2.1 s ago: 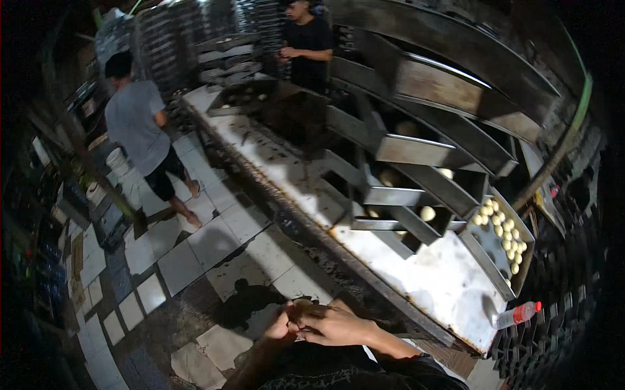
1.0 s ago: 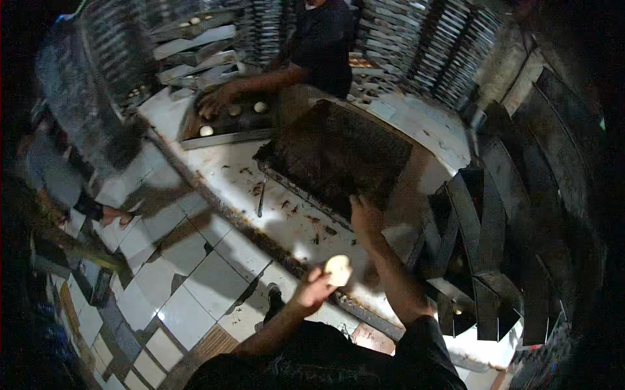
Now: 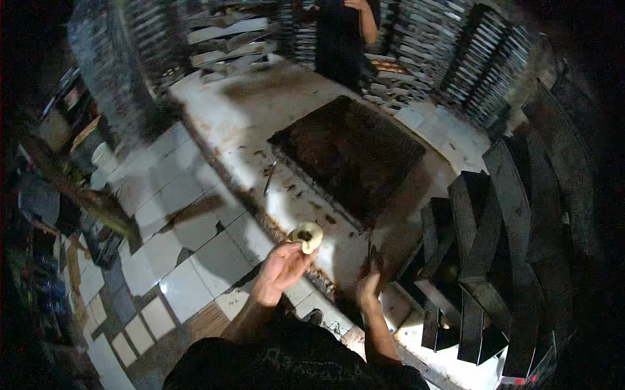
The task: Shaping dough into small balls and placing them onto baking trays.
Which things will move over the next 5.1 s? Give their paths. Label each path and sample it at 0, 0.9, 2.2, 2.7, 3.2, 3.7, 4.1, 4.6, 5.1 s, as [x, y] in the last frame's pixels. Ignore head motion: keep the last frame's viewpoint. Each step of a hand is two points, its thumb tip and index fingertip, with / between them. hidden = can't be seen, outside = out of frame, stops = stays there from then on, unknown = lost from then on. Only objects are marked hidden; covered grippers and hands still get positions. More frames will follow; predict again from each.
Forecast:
pale dough ball: [307, 237] [374, 380] outside hidden hidden hidden hidden hidden hidden
pale dough ball: hidden hidden hidden hidden hidden [511, 341] [456, 342] [327, 314] [305, 241]
left hand: [299, 245]/[311, 233] [371, 385]/[377, 371] [409, 374]/[416, 362] [409, 378]/[421, 367] [434, 376]/[440, 368] [458, 366]/[460, 361] [359, 383]/[363, 377] [333, 320]/[331, 309] [295, 241]/[302, 237]
right hand: [371, 263]/[379, 256] [382, 389]/[388, 381] outside/[442, 384] unknown

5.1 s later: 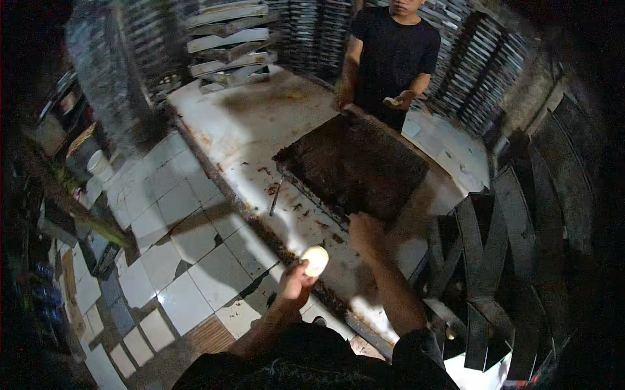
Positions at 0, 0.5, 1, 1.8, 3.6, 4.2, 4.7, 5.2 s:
pale dough ball: [313, 261] [319, 218] [321, 328] [458, 370] hidden hidden hidden hidden
pale dough ball: [531, 332] [531, 332] [531, 332] [531, 332] hidden [526, 331] outside [330, 383]
metal spoon: hidden [387, 271] hidden hidden hidden hidden hidden [376, 257]
left hand: [304, 262]/[309, 257] [307, 223]/[319, 216] [314, 313]/[327, 311] [458, 378]/[466, 368] [417, 376]/[426, 368] [425, 379]/[428, 372] [408, 389]/[411, 384] [335, 380]/[338, 369]
right hand: [352, 220]/[358, 223] [373, 282]/[379, 270] [328, 325]/[324, 320] outside/[456, 388] unknown

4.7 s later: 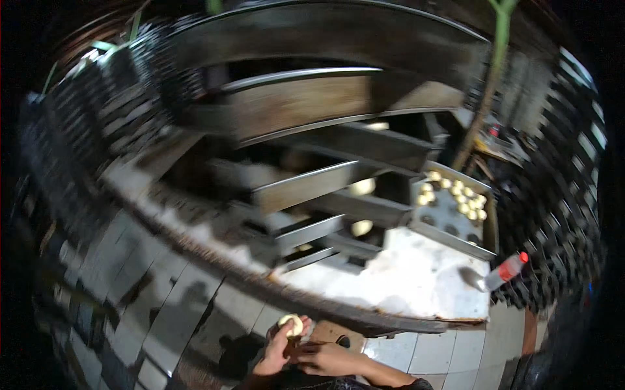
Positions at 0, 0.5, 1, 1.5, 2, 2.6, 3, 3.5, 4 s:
pale dough ball: [290, 326] [225, 320] [218, 245] [191, 210] [203, 257] [274, 301] hidden hidden hidden
metal spoon: hidden [232, 218] [206, 188] [199, 213] hidden hidden hidden hidden hidden
left hand: [289, 320]/[300, 318] [220, 323]/[220, 313] [200, 241]/[205, 236] [166, 200]/[172, 194] [182, 244]/[191, 242] [260, 298]/[266, 295] [396, 302]/[404, 287] [262, 269]/[254, 238] [224, 147]/[229, 145]
right hand: [304, 368]/[294, 360] [228, 229]/[234, 218] [206, 194]/[208, 191] [205, 227]/[202, 218] [189, 225]/[190, 235] [270, 305]/[274, 298] [414, 306]/[414, 301] [409, 275]/[409, 280] [531, 101]/[541, 107]

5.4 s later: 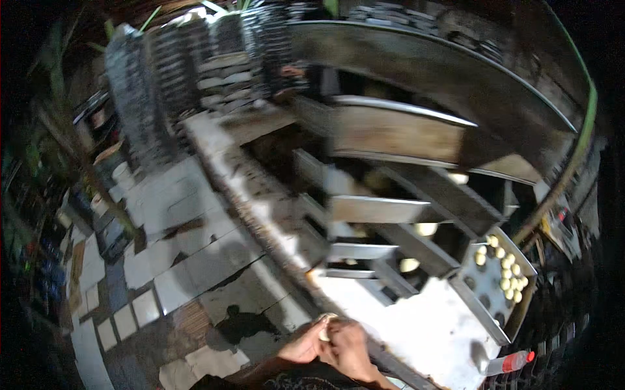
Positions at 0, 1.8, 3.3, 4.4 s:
pale dough ball: [326, 328] [248, 172] hidden [488, 109]
left hand: [318, 321]/[334, 328] [242, 174]/[249, 172] [385, 334]/[396, 314] [279, 142]/[306, 119]
right hand: [336, 348]/[342, 338] [296, 234]/[301, 224] [392, 342]/[395, 337] [488, 99]/[488, 98]

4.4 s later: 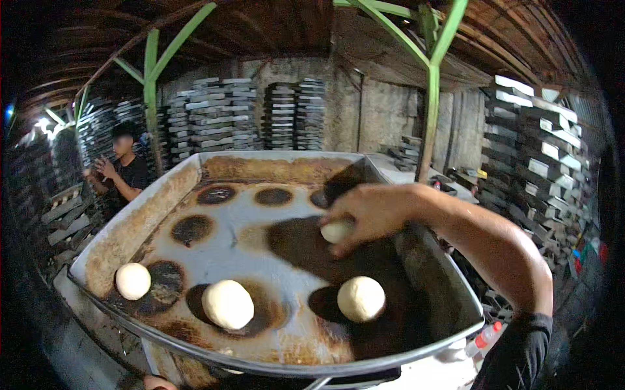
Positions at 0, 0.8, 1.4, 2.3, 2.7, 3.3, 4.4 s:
pale dough ball: hidden [381, 297] [319, 336] [176, 382] [136, 345] [146, 367] outside
metal spoon: hidden hidden hidden [152, 310] [144, 327] [196, 360] hidden
left hand: outside outside outside [169, 389]/[171, 379] [125, 342]/[132, 340] [132, 364]/[136, 356] outside
right hand: [335, 221]/[333, 211] [374, 298]/[380, 297] outside [154, 315]/[158, 314] [146, 332]/[148, 328] [198, 368]/[198, 361] outside

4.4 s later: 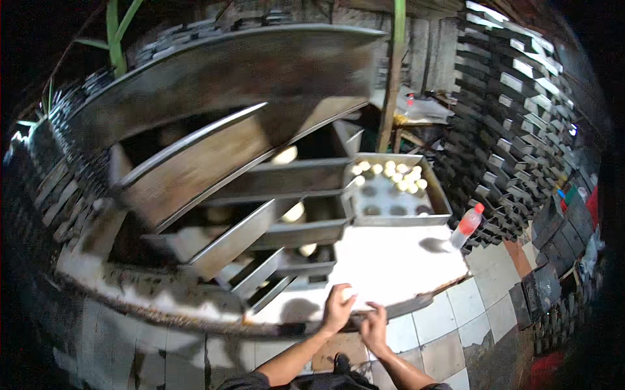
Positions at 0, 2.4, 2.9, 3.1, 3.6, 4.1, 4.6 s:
pale dough ball: [358, 181] [375, 242] [234, 383] [224, 389] [171, 303] [144, 268] [198, 302]
metal spoon: hidden hidden hidden [179, 279] [140, 238] [136, 269] [197, 268]
left hand: [351, 296]/[348, 288] [288, 323]/[291, 304] outside/[227, 385] [223, 389]/[221, 381] [162, 308]/[163, 301] [116, 267]/[124, 259] [166, 300]/[168, 293]
right hand: [364, 318]/[360, 311] [375, 241]/[380, 240] [185, 359]/[186, 357] [187, 289]/[191, 279] [143, 243]/[146, 239] [142, 274]/[138, 269] [204, 283]/[202, 277]

